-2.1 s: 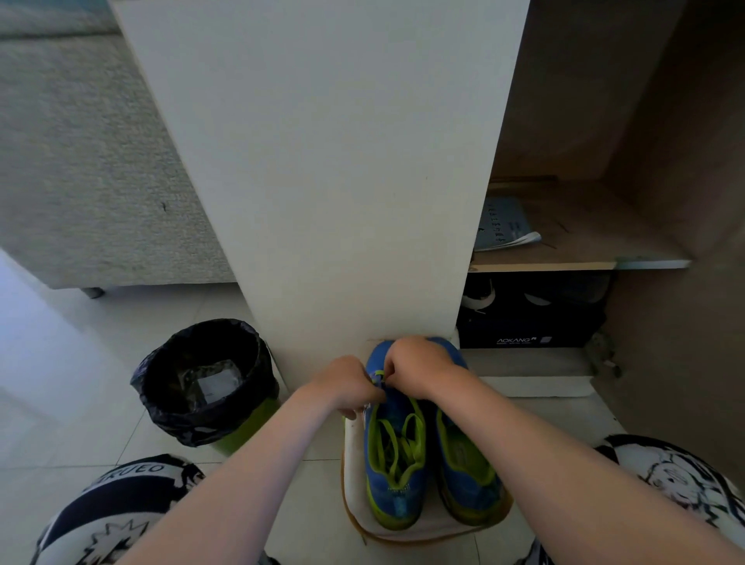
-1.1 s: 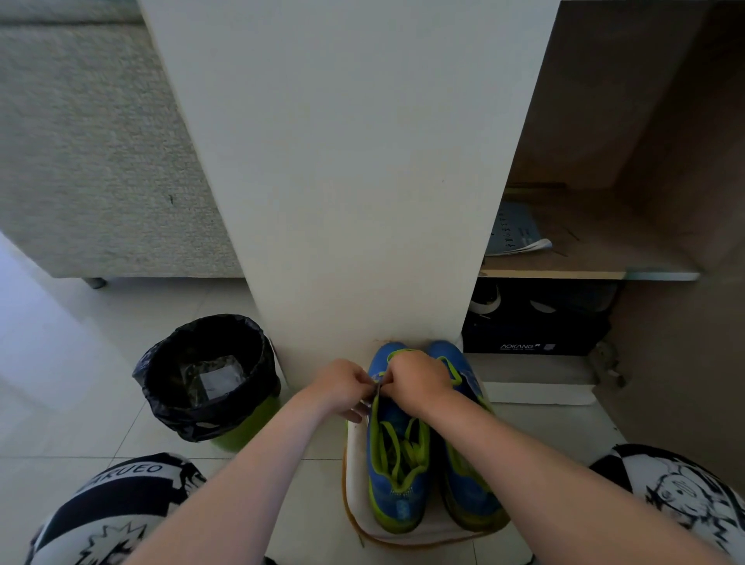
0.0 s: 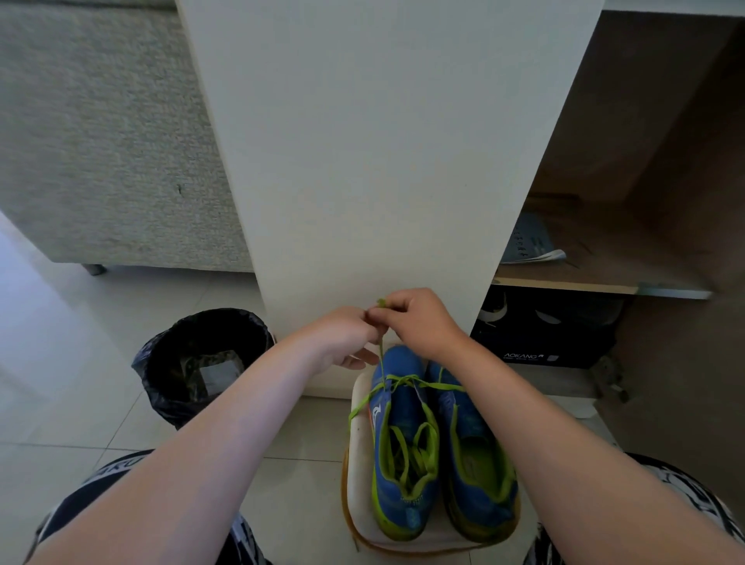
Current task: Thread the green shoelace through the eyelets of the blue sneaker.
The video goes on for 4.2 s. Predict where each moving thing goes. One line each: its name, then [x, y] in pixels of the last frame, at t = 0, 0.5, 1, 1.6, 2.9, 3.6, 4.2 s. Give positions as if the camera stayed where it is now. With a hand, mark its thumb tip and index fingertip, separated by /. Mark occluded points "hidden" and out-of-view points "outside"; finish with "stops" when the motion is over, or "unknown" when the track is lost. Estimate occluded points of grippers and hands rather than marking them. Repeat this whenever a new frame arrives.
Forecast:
green shoelace: [383, 361] [370, 359] [355, 348] [375, 361] [357, 410] [374, 395] [381, 377]
left hand: [380, 331]/[387, 330] [345, 320]/[360, 327] [338, 272]/[355, 279] [364, 329]/[361, 345] [325, 395]/[314, 387] [383, 352]/[384, 356] [389, 303]/[392, 325]
right hand: [371, 313]/[369, 321] [413, 360]/[392, 359] [366, 380]/[364, 382] [370, 328]/[371, 337] [377, 392]/[379, 390] [379, 362]/[380, 364] [384, 325]/[382, 331]

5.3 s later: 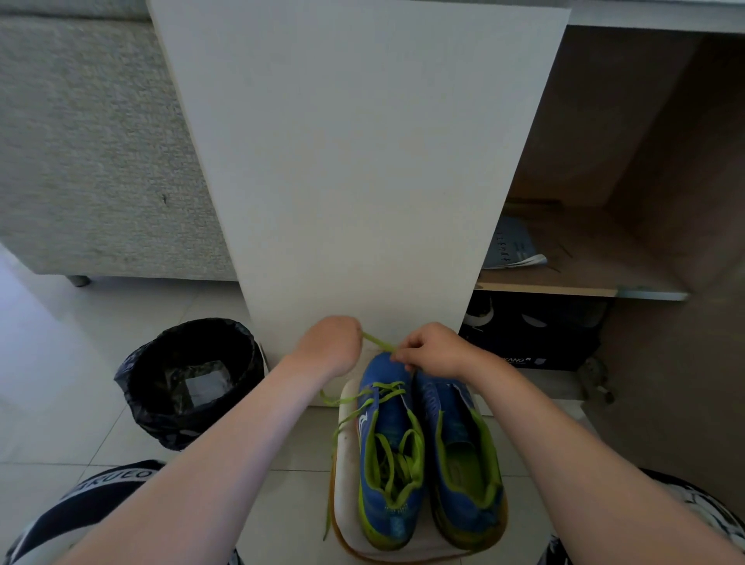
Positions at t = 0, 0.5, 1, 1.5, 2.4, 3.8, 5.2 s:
green shoelace: [378, 347] [377, 392] [386, 392] [402, 389] [405, 392] [417, 352] [398, 383]
left hand: [349, 335]/[353, 343] [375, 341]/[385, 317] [376, 377]/[373, 389] [388, 388]/[387, 398] [399, 396]/[394, 402] [415, 367]/[415, 380] [384, 374]/[372, 340]
right hand: [392, 355]/[398, 367] [396, 353]/[389, 364] [400, 407]/[418, 408] [415, 402]/[419, 398] [414, 401]/[415, 404] [425, 305]/[412, 309] [414, 333]/[400, 339]

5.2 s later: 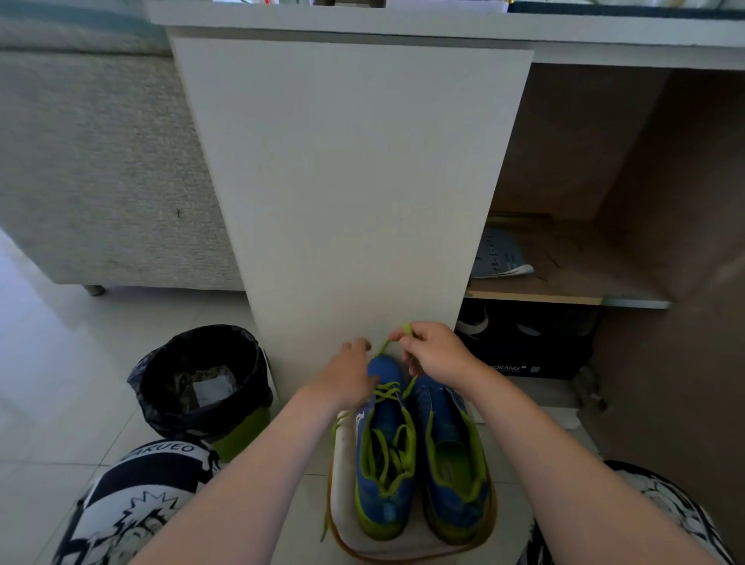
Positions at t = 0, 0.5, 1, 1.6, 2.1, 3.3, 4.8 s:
green shoelace: [390, 384] [383, 350] [371, 342] [385, 389] [383, 391] [371, 393] [362, 400]
left hand: [378, 377]/[368, 345] [371, 341]/[377, 346] [333, 342]/[333, 346] [372, 343]/[373, 352] [374, 356]/[362, 365] [357, 412]/[359, 406] [336, 371]/[347, 373]
right hand: [405, 338]/[392, 343] [386, 351]/[385, 367] [397, 342]/[393, 350] [378, 351]/[374, 364] [382, 362]/[358, 355] [382, 398]/[382, 407] [355, 382]/[358, 388]

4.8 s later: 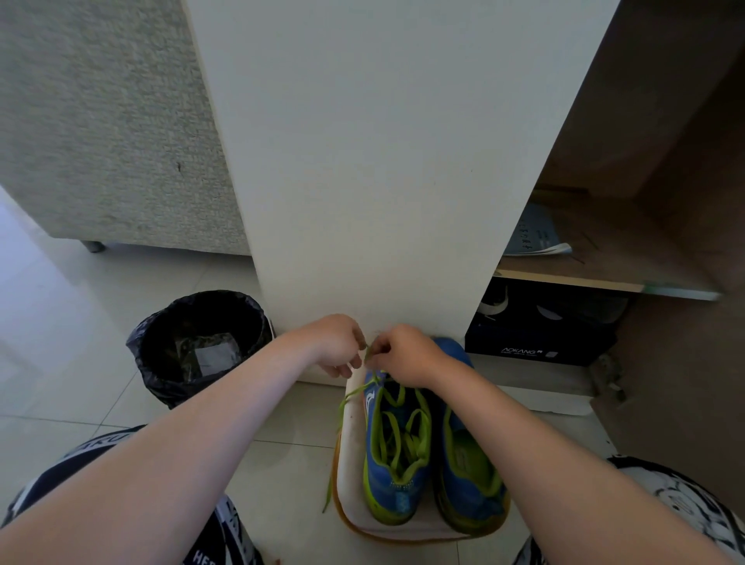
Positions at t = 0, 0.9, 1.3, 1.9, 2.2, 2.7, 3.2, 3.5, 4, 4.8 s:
green shoelace: [375, 380] [376, 359] [377, 364] [358, 347] [343, 374] [351, 400] [373, 354] [369, 361] [379, 290] [392, 368]
left hand: [348, 348]/[360, 350] [360, 320]/[366, 311] [370, 332]/[377, 350] [349, 285]/[355, 296] [297, 331]/[303, 316] [310, 377]/[305, 369] [368, 309]/[384, 302] [376, 275]/[389, 287] [339, 272]/[348, 288] [389, 315]/[388, 324]
right hand: [368, 361]/[371, 367] [363, 336]/[376, 348] [377, 328]/[369, 335] [385, 369]/[372, 378] [371, 378]/[376, 381] [368, 360]/[374, 373] [364, 341]/[368, 346] [389, 329]/[390, 306] [407, 312]/[402, 325] [406, 333]/[405, 346]

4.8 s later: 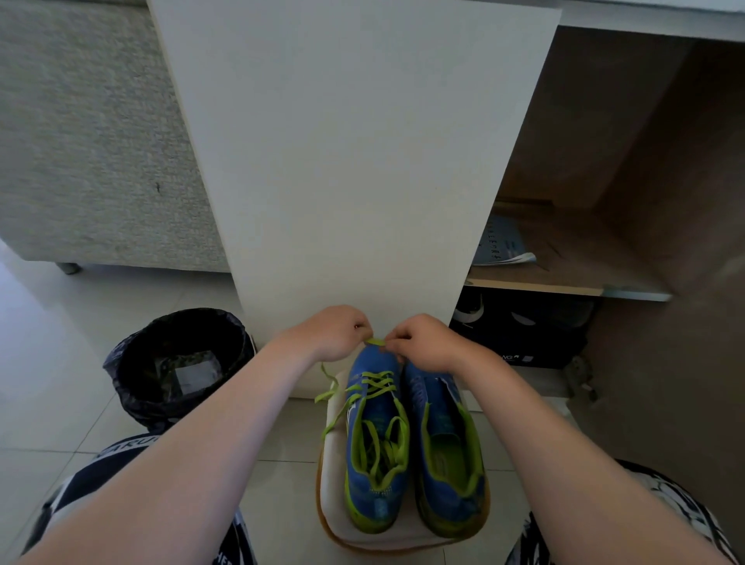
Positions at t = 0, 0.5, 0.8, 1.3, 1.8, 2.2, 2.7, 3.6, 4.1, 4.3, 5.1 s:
green shoelace: [372, 377] [374, 383] [383, 386] [395, 385] [395, 385] [396, 386] [411, 360] [409, 346] [400, 349] [400, 367] [388, 378]
left hand: [368, 327]/[368, 335] [372, 347]/[370, 356] [372, 381]/[371, 386] [381, 388]/[376, 398] [391, 391]/[388, 398] [396, 398]/[391, 401] [410, 375]/[405, 390] [412, 363]/[403, 376] [399, 301]/[407, 313] [388, 341]/[399, 329] [392, 342]/[408, 327]
right hand: [385, 344]/[385, 356] [385, 365]/[400, 377] [399, 403]/[412, 405] [413, 397]/[417, 395] [409, 394]/[416, 401] [409, 393]/[413, 397] [425, 334]/[422, 340] [417, 313]/[406, 325] [395, 357]/[393, 373] [401, 333]/[405, 355] [397, 337]/[399, 354]

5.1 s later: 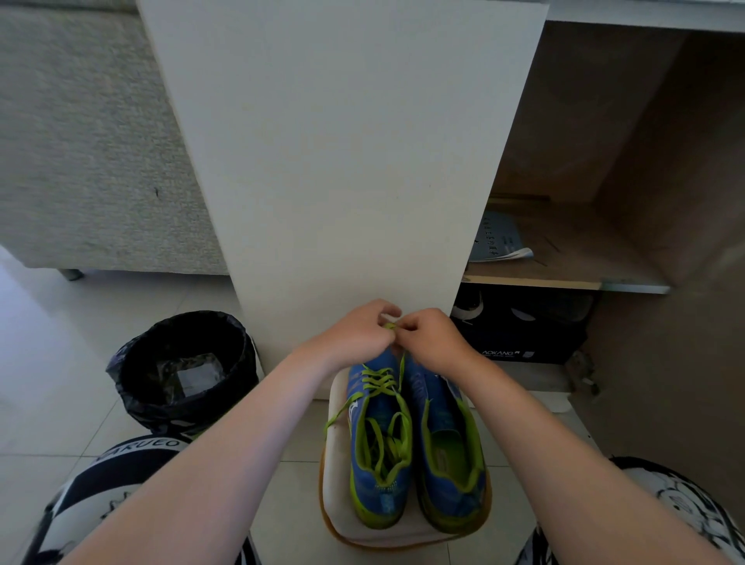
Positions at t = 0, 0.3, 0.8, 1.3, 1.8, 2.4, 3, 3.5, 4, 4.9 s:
green shoelace: [384, 375] [381, 372] [378, 383] [382, 346] [384, 379] [374, 383] [372, 387] [366, 387] [352, 397] [365, 374]
left hand: [388, 339]/[404, 324] [380, 327]/[376, 336] [357, 322]/[344, 349] [342, 338]/[349, 352] [374, 342]/[365, 359] [374, 409]/[360, 415] [352, 404]/[356, 402] [352, 402]/[357, 404] [338, 386]/[342, 389] [336, 331]/[346, 343]
right hand: [393, 335]/[395, 351] [394, 332]/[408, 351] [350, 340]/[338, 332] [419, 352]/[413, 358] [388, 353]/[377, 346] [386, 388]/[388, 392] [396, 395]/[394, 399] [381, 400]/[384, 404] [368, 387]/[365, 385] [351, 336]/[351, 344]

